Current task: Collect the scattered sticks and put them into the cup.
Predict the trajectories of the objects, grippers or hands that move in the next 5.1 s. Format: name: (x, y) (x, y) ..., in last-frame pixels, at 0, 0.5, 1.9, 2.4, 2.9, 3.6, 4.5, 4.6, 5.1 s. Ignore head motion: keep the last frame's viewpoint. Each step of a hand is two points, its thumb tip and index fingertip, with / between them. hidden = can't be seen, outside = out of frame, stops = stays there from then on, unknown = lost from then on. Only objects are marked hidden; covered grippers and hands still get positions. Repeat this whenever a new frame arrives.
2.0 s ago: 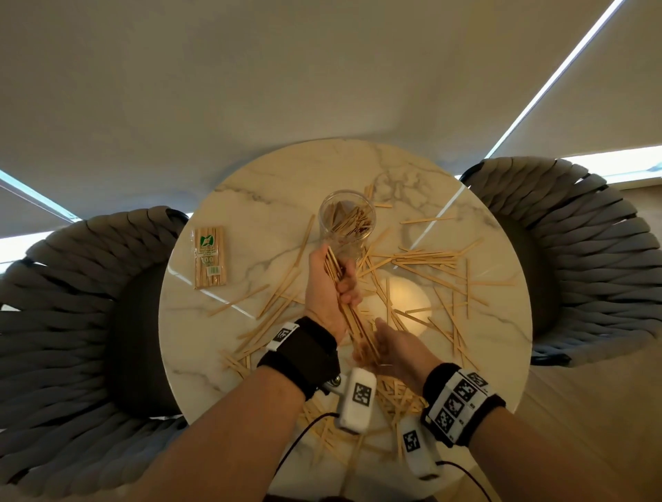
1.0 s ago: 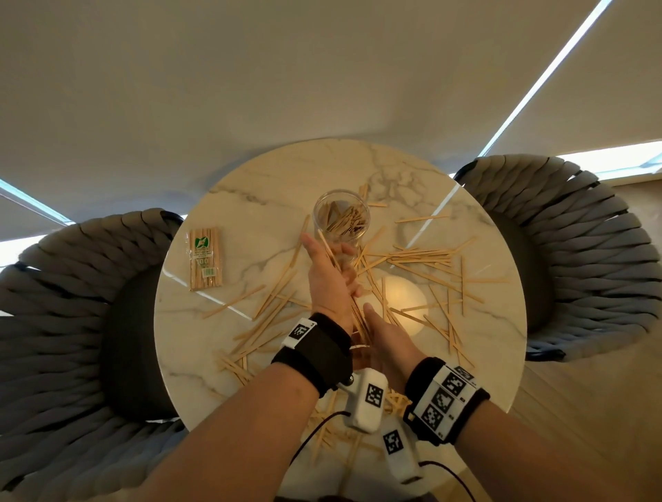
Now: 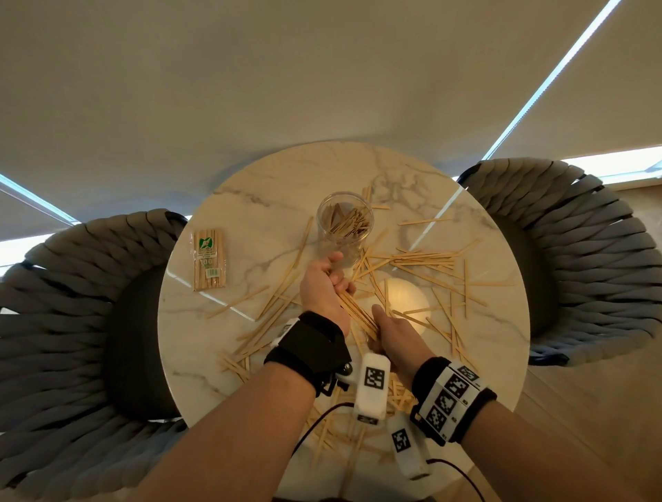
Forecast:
bundle of wooden sticks: (355, 311) (369, 293) (385, 300) (342, 195) hidden hidden hidden hidden hidden
bundle of wooden sticks: hidden hidden hidden hidden hidden (372, 370) (366, 310) (365, 309) (378, 325)
left hand: (329, 265)/(340, 258) (361, 235)/(371, 259) (405, 286)/(401, 300) (359, 188)/(349, 195) (361, 277)/(355, 274) (303, 405)/(304, 385) (383, 296)/(377, 312) (374, 297)/(375, 316) (383, 332)/(378, 348)
right hand: (376, 304)/(364, 335) (388, 310)/(365, 327) (400, 304)/(390, 328) unknown

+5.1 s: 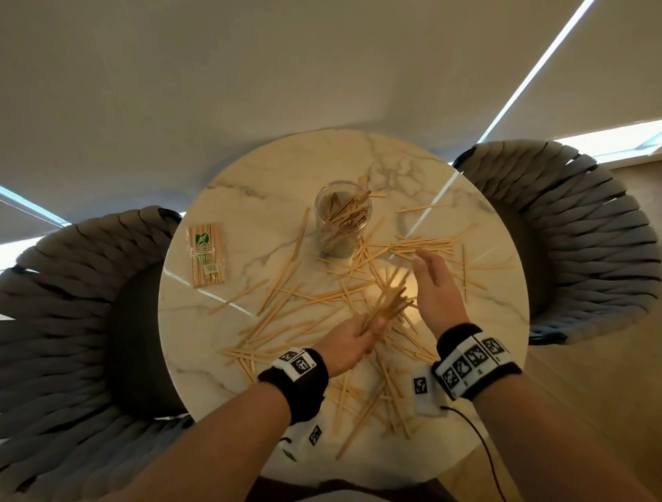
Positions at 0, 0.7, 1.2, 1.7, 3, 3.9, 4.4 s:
bundle of wooden sticks: (381, 313) (378, 321) (348, 300) (364, 310) (389, 298) hidden hidden
left hand: (387, 319)/(381, 336) (397, 334)/(397, 335) (337, 252)/(349, 268) (343, 242)/(354, 267) (403, 286)/(396, 300) (339, 217)/(331, 211) (285, 317)/(271, 300)
right hand: (419, 258)/(412, 253) (380, 286)/(361, 299) (346, 329)/(349, 346) (348, 344)/(360, 362) (381, 317)/(396, 340) (480, 407)/(489, 418) (414, 272)/(419, 254)

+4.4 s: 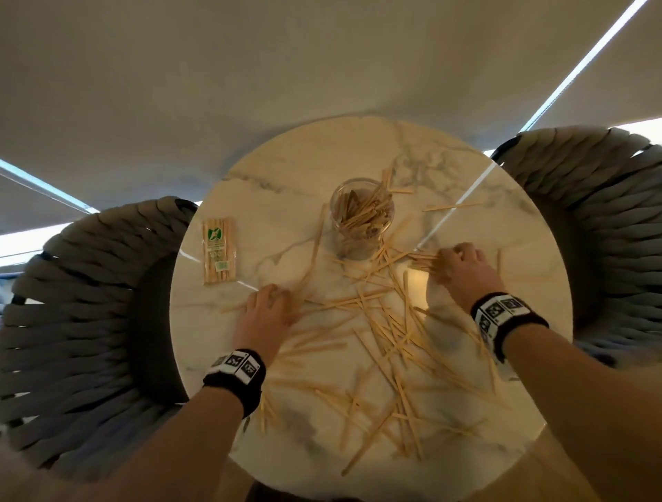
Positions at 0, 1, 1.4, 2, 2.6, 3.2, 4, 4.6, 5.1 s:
bundle of wooden sticks: (437, 261) (376, 328) (319, 317) (360, 316) (358, 315) (365, 330) (352, 317) (359, 326) (398, 334)
left hand: (295, 321)/(283, 301) (380, 300)/(379, 320) (327, 316)/(332, 327) (365, 291)/(374, 311) (366, 294)/(376, 317) (373, 285)/(375, 328) (292, 243)/(324, 256) (343, 260)/(349, 282) (404, 276)/(408, 314)
right hand: (439, 279)/(445, 259) (378, 338)/(369, 337) (396, 342)/(400, 316) (372, 317)/(373, 314) (402, 280)/(396, 274) (391, 284)/(371, 287) (355, 382)/(361, 381) (354, 391)/(366, 387) (387, 336)/(374, 358)

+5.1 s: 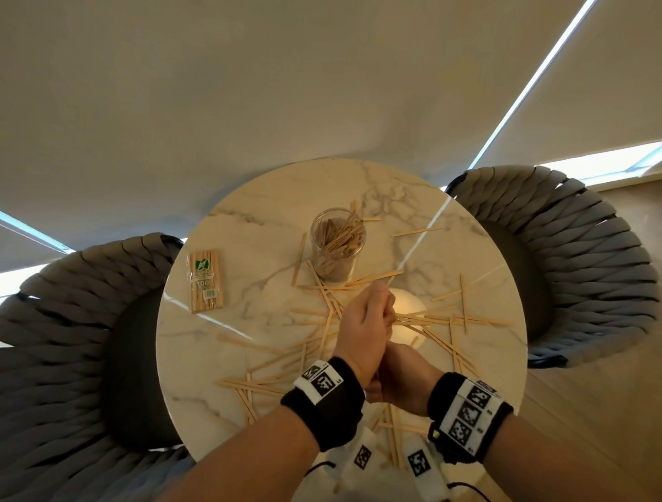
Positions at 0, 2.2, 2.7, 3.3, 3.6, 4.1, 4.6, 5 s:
bundle of wooden sticks: hidden (375, 359) (359, 350) (380, 328) (356, 333) (336, 343) (325, 330) (339, 348)

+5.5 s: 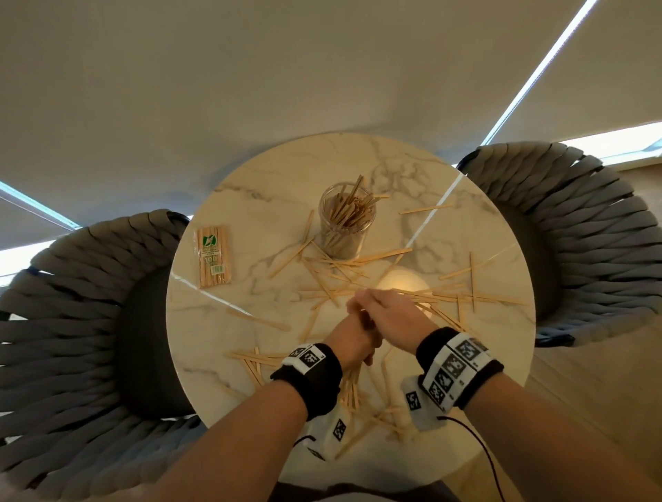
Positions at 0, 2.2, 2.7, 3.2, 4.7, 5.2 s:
bundle of wooden sticks: hidden hidden hidden (439, 313) (403, 299) (349, 330)

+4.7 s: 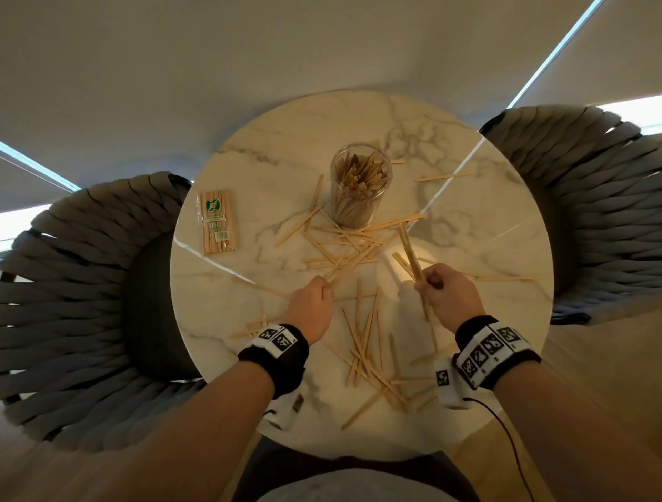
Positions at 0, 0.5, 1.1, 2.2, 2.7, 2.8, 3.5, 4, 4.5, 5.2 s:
bundle of wooden sticks: (416, 271) (358, 302) (365, 319) (335, 284) (354, 264) (352, 264) (338, 257) (337, 263) (349, 263) (346, 266)
left hand: (326, 285)/(331, 293) (359, 271)/(371, 291) (383, 313)/(384, 325) (346, 239)/(350, 264) (361, 231)/(370, 255) (355, 228)/(368, 252) (311, 208)/(338, 223) (311, 204)/(326, 240) (325, 205)/(348, 212) (359, 222)/(359, 243)
right hand: (419, 283)/(422, 283) (366, 308)/(356, 299) (365, 275)/(356, 287) (370, 266)/(374, 267) (359, 270)/(352, 265) (359, 271)/(351, 264) (341, 302)/(347, 298) (349, 317)/(349, 304) (349, 311)/(356, 318) (362, 329)/(363, 307)

